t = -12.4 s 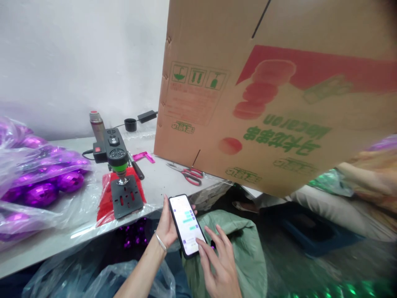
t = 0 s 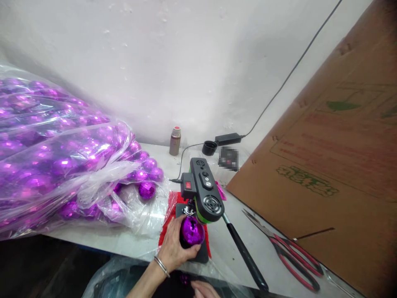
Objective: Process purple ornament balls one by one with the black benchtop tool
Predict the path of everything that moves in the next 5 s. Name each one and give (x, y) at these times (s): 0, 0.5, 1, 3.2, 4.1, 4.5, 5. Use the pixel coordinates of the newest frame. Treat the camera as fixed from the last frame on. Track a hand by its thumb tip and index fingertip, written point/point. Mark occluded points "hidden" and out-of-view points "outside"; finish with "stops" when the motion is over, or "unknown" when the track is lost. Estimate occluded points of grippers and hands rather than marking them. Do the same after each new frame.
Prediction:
purple ornament ball: (146, 190) (146, 190) (146, 190) (146, 190) (159, 228) (183, 229) (190, 229)
black drill press lever handle: (246, 256) (248, 256) (240, 254) hidden hidden (255, 248) (253, 251)
left hand: (196, 245)/(186, 216) (198, 247)/(188, 216) (198, 248)/(189, 216) (155, 223)/(156, 220) (153, 222)/(158, 214) (189, 239)/(176, 214) (193, 243)/(183, 214)

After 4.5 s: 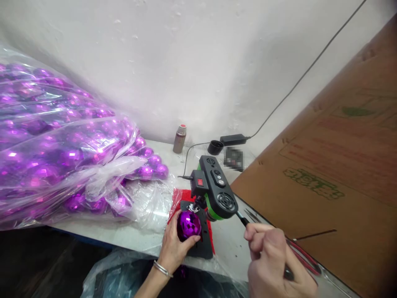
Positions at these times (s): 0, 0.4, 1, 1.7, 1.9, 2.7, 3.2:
purple ornament ball: (189, 226) (196, 227) (195, 225) (200, 230) stops
black drill press lever handle: (265, 247) (266, 249) (266, 250) (259, 257) (257, 258) (252, 256) (251, 256)
left hand: (195, 236)/(180, 211) (198, 240)/(188, 212) (197, 239)/(188, 210) (201, 244)/(195, 214) stops
right hand: (265, 228)/(253, 255) (265, 232)/(256, 259) (264, 232)/(256, 260) (262, 245)/(249, 268) (262, 251)/(243, 269) (263, 254)/(239, 267) (259, 253)/(238, 269)

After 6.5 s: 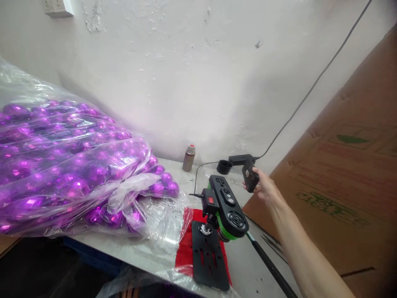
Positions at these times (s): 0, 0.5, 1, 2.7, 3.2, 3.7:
black smartphone: (250, 175) (258, 234) outside outside outside outside

